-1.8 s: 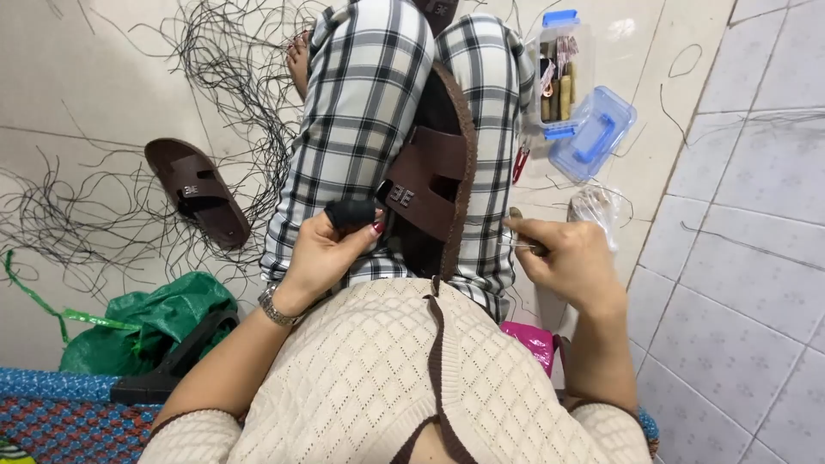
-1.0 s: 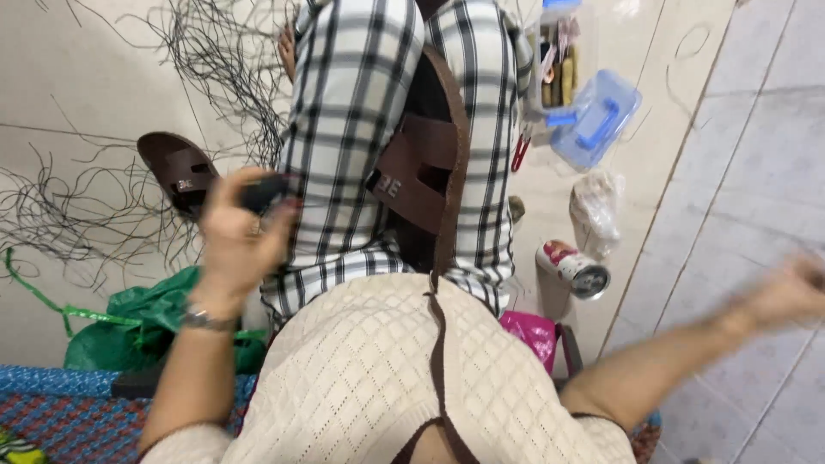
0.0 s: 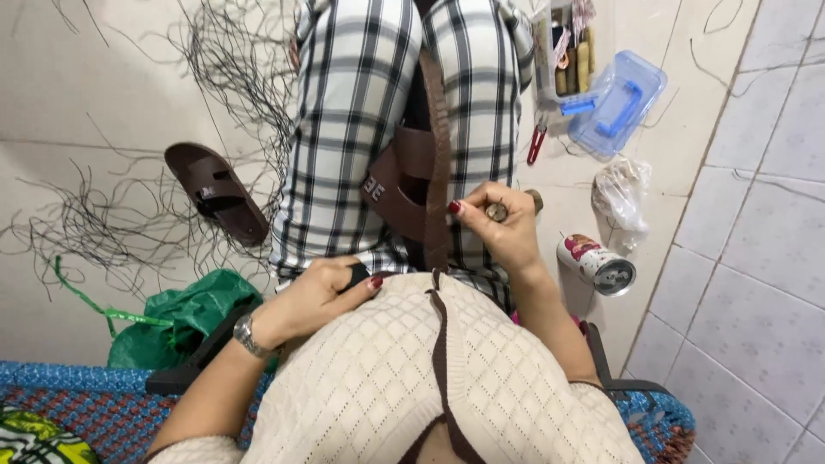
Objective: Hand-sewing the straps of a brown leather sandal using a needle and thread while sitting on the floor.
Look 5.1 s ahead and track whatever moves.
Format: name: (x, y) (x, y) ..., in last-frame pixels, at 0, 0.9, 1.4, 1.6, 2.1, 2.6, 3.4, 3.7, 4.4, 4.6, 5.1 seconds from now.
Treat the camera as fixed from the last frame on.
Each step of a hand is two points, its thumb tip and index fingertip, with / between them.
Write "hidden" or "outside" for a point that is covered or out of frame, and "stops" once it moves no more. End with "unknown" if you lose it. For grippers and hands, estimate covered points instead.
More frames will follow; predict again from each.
brown leather sandal: (416, 174) (438, 157) (423, 163) (423, 163) (413, 165) stops
wooden-handled sewing awl: (496, 211) (490, 216) (465, 216) (460, 214) (449, 211) (514, 231) (477, 220) (795, 227) (519, 224) (536, 218) (567, 172)
left hand: (375, 283)/(347, 304) (449, 235)/(430, 144) (418, 236)/(384, 170) (368, 270)/(370, 254) (411, 227)/(407, 215) (357, 227)/(352, 205) (367, 227)/(361, 207) (224, 212)/(216, 215) (368, 275)/(384, 234) (374, 241)/(334, 250) (249, 217)/(247, 233)
right hand: (455, 204)/(458, 211) (504, 226)/(466, 184) (472, 220)/(461, 206) (482, 224)/(466, 215) (468, 209)/(465, 208) (480, 227)/(478, 209) (489, 202)/(476, 196) (793, 175)/(809, 166) (483, 229)/(480, 231) (500, 218)/(498, 229) (528, 179)/(537, 154)

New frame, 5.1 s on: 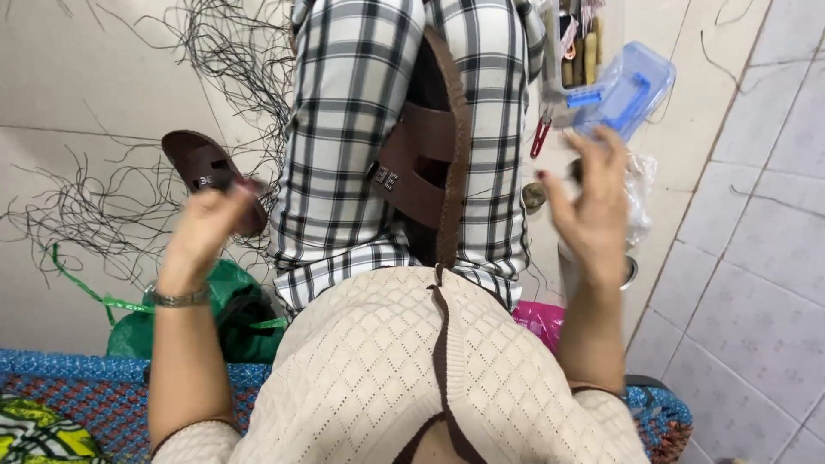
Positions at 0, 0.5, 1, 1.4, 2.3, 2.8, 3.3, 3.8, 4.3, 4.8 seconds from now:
brown leather sandal: (423, 155) (438, 144) (444, 142) (444, 150) (442, 128) (426, 158) stops
wooden-handled sewing awl: (579, 171) (502, 207) (504, 203) (489, 210) (477, 192) (471, 183) (461, 193) (555, 244) (536, 206) (520, 215)
black sewing thread: hidden hidden hidden hidden hidden hidden hidden (494, 221) (480, 207) (483, 204)
left hand: (256, 203)/(253, 220) (437, 242)/(422, 131) (451, 226)/(442, 128) (455, 227)/(438, 143) (430, 249)/(406, 220) (365, 239)/(368, 227) (398, 216)/(397, 200) (381, 228)/(382, 207) (370, 210)/(368, 187) (376, 216)/(373, 197)
right hand: (540, 177)/(550, 152) (501, 218)/(467, 188) (515, 218)/(476, 175) (489, 206)/(464, 190) (506, 167)/(501, 170) (480, 191)/(474, 191) (476, 195)/(475, 200) (558, 259)/(533, 218) (494, 239)/(500, 215) (513, 206)/(499, 187)

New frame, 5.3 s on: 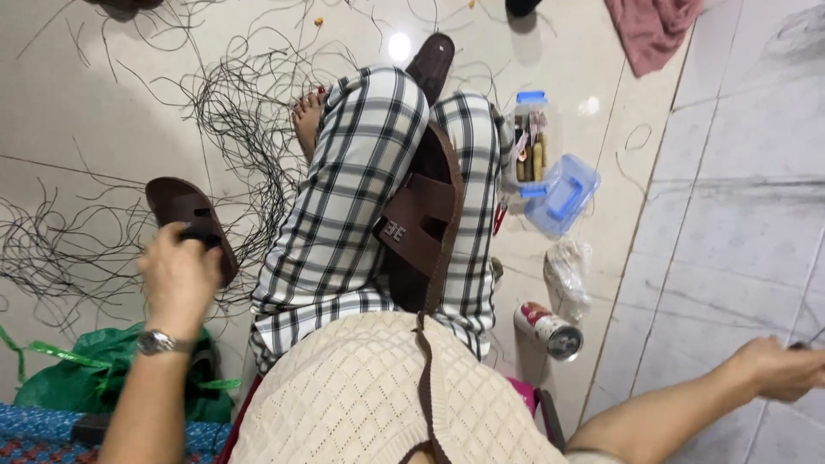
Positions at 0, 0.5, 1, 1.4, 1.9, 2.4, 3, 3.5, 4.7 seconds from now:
brown leather sandal: (421, 217) (421, 217) (421, 217) (421, 217) (421, 217) (421, 217) (421, 217) (438, 234) (446, 227)
wooden-handled sewing awl: (799, 349) (493, 284) (492, 264) (472, 269) (444, 278) (488, 249) (753, 397) (468, 219) (584, 311)
black sewing thread: hidden hidden hidden hidden hidden hidden (597, 316) hidden (234, 200)
left hand: (220, 250)/(207, 243) (373, 328)/(376, 325) (379, 312)/(352, 328) (257, 240)/(241, 245) (307, 259)/(287, 259) (312, 264)/(284, 274) (343, 260)/(340, 245) (441, 298)/(422, 234) (138, 182)/(158, 162)
right hand: (783, 338)/(822, 341) (470, 260)/(471, 263) (457, 256)/(463, 266) (442, 265)/(445, 249) (432, 282)/(427, 262) (444, 254)/(459, 244) (741, 370)/(778, 378) (437, 207)/(454, 158) (538, 309)/(533, 290)

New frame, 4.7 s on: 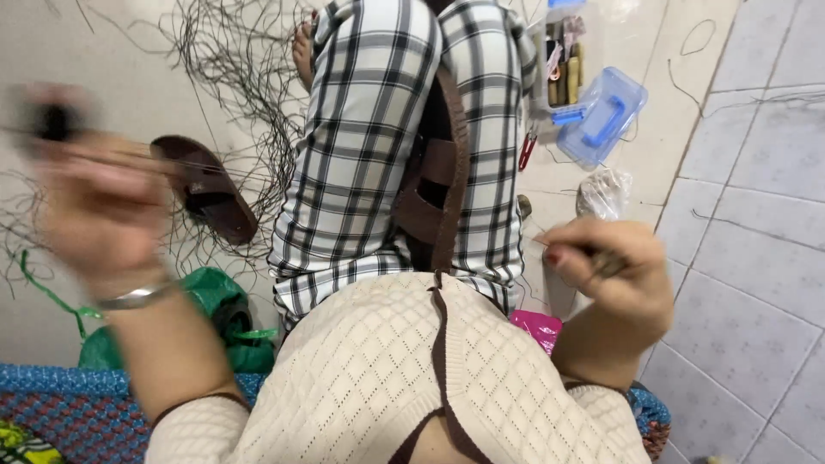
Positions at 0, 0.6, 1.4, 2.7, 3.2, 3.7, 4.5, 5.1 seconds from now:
wooden-handled sewing awl: (599, 262) (455, 184) (480, 224) (480, 220) (460, 220) (451, 220) (463, 217) (463, 226)
black sewing thread: (193, 165) hidden hidden hidden hidden hidden hidden (436, 201)
left hand: (73, 158)/(91, 132) (406, 245)/(411, 238) (408, 234)/(399, 227) (427, 247)/(432, 163) (429, 226)/(426, 160) (422, 261)/(414, 168) (426, 232)/(432, 229) (427, 202)/(403, 216)
right hand: (545, 262)/(540, 240) (431, 202)/(460, 126) (477, 235)/(447, 215) (485, 241)/(457, 200) (472, 238)/(441, 207) (456, 231)/(446, 209) (467, 230)/(467, 218) (456, 233)/(458, 217)

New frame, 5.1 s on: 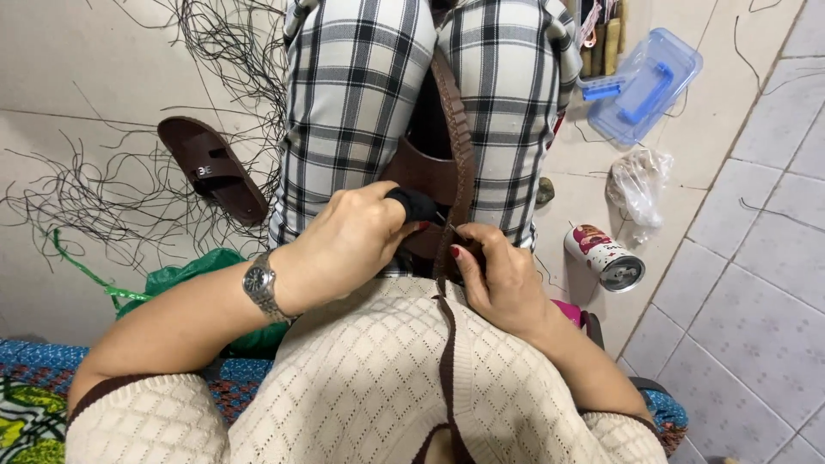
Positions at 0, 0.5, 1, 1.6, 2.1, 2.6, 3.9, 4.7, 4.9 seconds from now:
brown leather sandal: (436, 165) (436, 165) (436, 165) (436, 165) (436, 165) (436, 165) (418, 130) (417, 152) (417, 152)
wooden-handled sewing awl: (468, 241) (489, 248) (510, 255) (488, 267) hidden hidden hidden hidden hidden
black sewing thread: (434, 219) (446, 235) (458, 250) (400, 222) hidden hidden hidden hidden (314, 151)
left hand: (424, 220)/(397, 236) (413, 232)/(428, 224) (390, 227)/(400, 203) (349, 211)/(357, 208) (355, 224)/(350, 194) (299, 180)/(273, 140) (425, 206)/(421, 162) (388, 255)/(363, 246) (314, 199)/(314, 211)
right hand: (459, 248)/(462, 230) (558, 312)/(531, 272) (488, 273)/(491, 272) (460, 281)/(445, 268) (565, 298)/(540, 267) outside (423, 155)/(457, 70) (429, 321)/(424, 319) (570, 263)/(557, 229)

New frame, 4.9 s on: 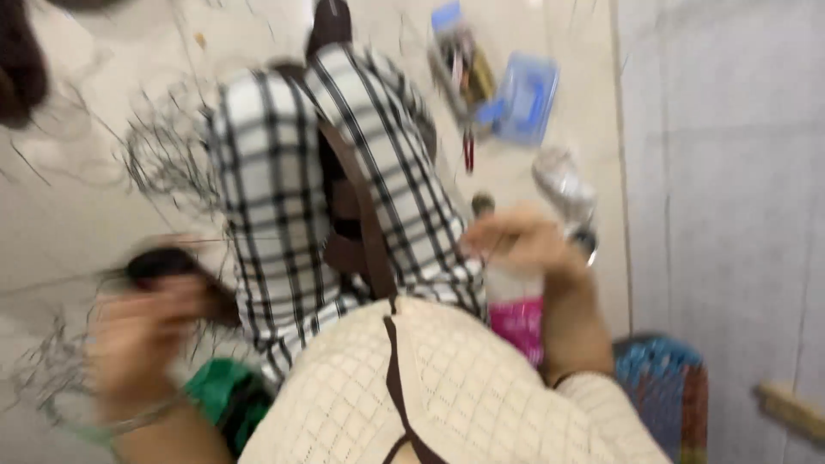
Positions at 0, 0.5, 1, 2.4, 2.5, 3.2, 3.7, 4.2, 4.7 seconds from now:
brown leather sandal: (355, 213) (355, 213) (355, 213) (330, 225) (328, 226) (335, 221) (324, 223) stops
wooden-handled sewing awl: hidden hidden hidden (385, 255) (384, 262) (396, 251) (379, 257) (361, 265) (373, 265)
black sewing thread: (264, 238) hidden hidden hidden hidden hidden hidden hidden (342, 258)
left hand: (276, 279)/(278, 289) (35, 287)/(39, 311) (338, 305)/(305, 231) (316, 273)/(325, 269) (318, 279)/(325, 276) (328, 278)/(331, 276) (316, 292)/(315, 277) (316, 326)/(333, 307) (327, 271)/(316, 287)
right hand: (497, 258)/(475, 234) (480, 208)/(487, 193) (452, 241)/(418, 214) (393, 256)/(362, 250) (401, 268)/(365, 252) (390, 266)/(368, 251) (332, 270)/(321, 269) (370, 266)/(363, 256) (382, 265)/(370, 255)

